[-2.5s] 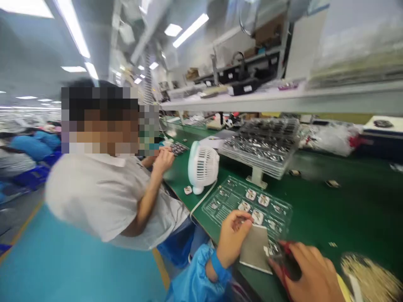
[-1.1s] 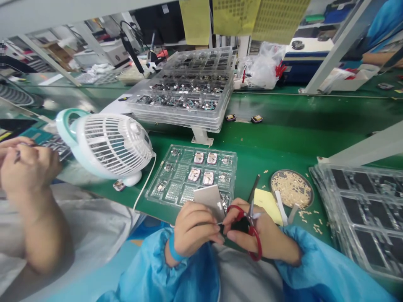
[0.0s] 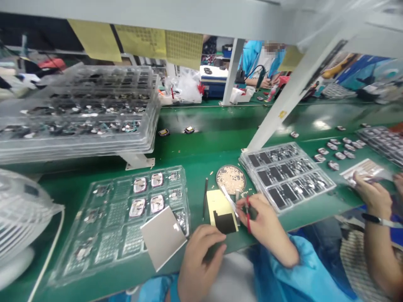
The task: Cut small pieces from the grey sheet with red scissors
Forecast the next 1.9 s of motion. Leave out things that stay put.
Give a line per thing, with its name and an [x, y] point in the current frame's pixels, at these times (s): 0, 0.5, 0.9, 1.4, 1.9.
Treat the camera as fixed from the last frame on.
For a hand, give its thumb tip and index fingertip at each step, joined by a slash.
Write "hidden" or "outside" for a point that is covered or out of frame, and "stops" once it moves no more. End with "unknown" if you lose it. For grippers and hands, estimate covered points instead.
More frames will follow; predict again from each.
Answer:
red scissors: [247, 213] [239, 203] [276, 236] [296, 261] [286, 264]
left hand: [220, 245]/[225, 239] [221, 237]/[223, 231] [243, 233]/[241, 222] [266, 276]/[257, 248] [264, 272]/[257, 244]
right hand: [242, 210]/[239, 206] [237, 204]/[235, 203] [260, 237]/[257, 235] [281, 267]/[275, 276] [268, 275]/[267, 272]

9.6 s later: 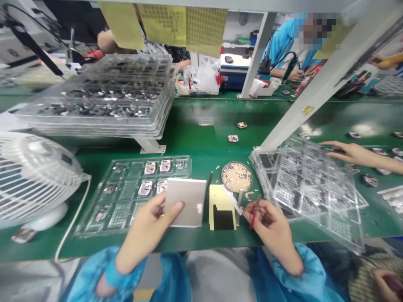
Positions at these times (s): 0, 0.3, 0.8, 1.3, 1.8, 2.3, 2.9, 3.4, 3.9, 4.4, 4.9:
grey sheet: [186, 202] [218, 185] [210, 183] [209, 180] [214, 188] [211, 191] [201, 190] [198, 192] stops
red scissors: [254, 213] [245, 198] [239, 187] [240, 215] [236, 208] [236, 210] [229, 212] [225, 211] stops
left hand: [183, 203]/[182, 194] [218, 184]/[218, 178] [211, 186]/[214, 180] [209, 184]/[211, 179] [215, 191]/[217, 189] [216, 196]/[218, 192] [217, 193]/[217, 185] [214, 193]/[215, 187] [214, 194]/[216, 189] stops
right hand: [246, 213]/[250, 210] [235, 196]/[242, 194] [229, 185]/[237, 183] [240, 220]/[240, 234] [231, 210]/[234, 218] [229, 213]/[236, 221] [217, 217]/[227, 220] [216, 214]/[223, 224] stops

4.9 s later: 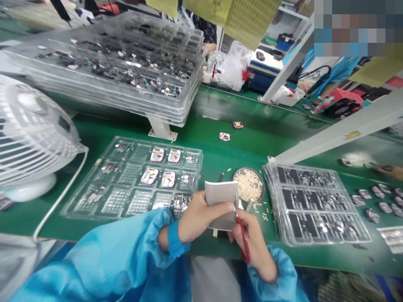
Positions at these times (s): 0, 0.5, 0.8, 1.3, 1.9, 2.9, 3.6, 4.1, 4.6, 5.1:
grey sheet: [221, 203] [220, 202] [220, 204] [221, 207] [226, 215] [233, 203] [233, 202] [234, 203] [234, 205] [234, 209]
red scissors: [240, 223] [239, 223] [239, 222] [241, 220] [251, 229] [259, 249] [256, 242] [255, 241] [254, 236] [254, 232]
left hand: [234, 205]/[233, 198] [234, 205]/[233, 198] [235, 206]/[235, 199] [237, 209]/[237, 201] [242, 218]/[241, 207] [229, 202]/[226, 207] [230, 202]/[227, 208] [233, 205]/[228, 211] [232, 206]/[229, 211] [233, 210]/[229, 215]
right hand: [232, 227]/[232, 236] [230, 224]/[235, 237] [227, 222]/[237, 234] [229, 219]/[238, 233] [234, 231]/[242, 237] [253, 256]/[244, 252] [246, 245]/[255, 257] [243, 239]/[253, 254] [241, 234]/[255, 250] [244, 231]/[251, 248]

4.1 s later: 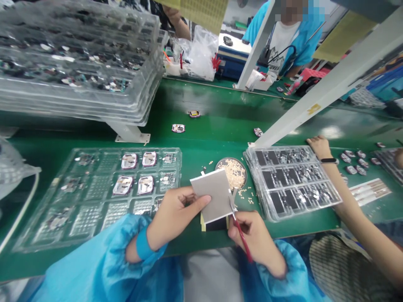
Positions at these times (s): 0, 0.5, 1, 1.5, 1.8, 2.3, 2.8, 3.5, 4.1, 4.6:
grey sheet: [213, 195] [214, 198] [214, 202] [207, 208] [207, 209] [207, 211] [211, 218] [209, 216] [212, 196] [210, 197]
red scissors: [238, 227] [237, 222] [236, 219] [230, 223] [229, 221] [228, 221] [230, 221] [237, 221] [240, 242] [236, 236]
left hand: [211, 198]/[208, 205] [211, 199]/[210, 205] [212, 203]/[210, 208] [215, 204]/[215, 200] [216, 205]/[218, 199] [216, 209]/[218, 205] [220, 215]/[218, 215] [218, 211]/[220, 207] [213, 195]/[213, 192] [209, 197]/[207, 200]
right hand: [225, 229]/[239, 239] [223, 224]/[240, 236] [225, 221]/[237, 234] [214, 229]/[232, 235] [215, 228]/[232, 237] [213, 225]/[232, 235] [214, 222]/[235, 230] [218, 223]/[229, 227] [228, 249]/[226, 250] [221, 241]/[226, 247]

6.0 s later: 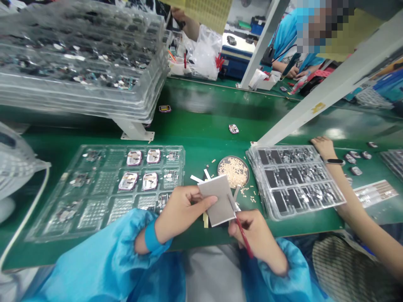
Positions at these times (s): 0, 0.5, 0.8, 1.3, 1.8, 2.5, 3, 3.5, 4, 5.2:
grey sheet: [217, 200] [218, 204] [213, 209] [213, 213] [214, 215] [206, 202] [212, 208] [207, 215] [200, 204] [202, 205]
red scissors: [239, 225] [239, 221] [233, 225] [232, 222] [232, 220] [249, 234] [245, 209] [239, 208] [231, 229] [216, 211]
left hand: [216, 199]/[217, 200] [219, 202]/[218, 203] [220, 205]/[219, 210] [224, 210]/[221, 214] [222, 210]/[219, 218] [211, 191]/[212, 193] [218, 204]/[217, 208] [218, 203]/[216, 206] [207, 188]/[205, 184] [211, 190]/[210, 186]
right hand: [222, 230]/[237, 239] [222, 226]/[235, 237] [217, 234]/[234, 239] [216, 228]/[237, 235] [215, 226]/[233, 232] [230, 249]/[239, 249] [225, 204]/[229, 210] [222, 204]/[224, 209] [220, 235]/[231, 244] [200, 211]/[214, 223]

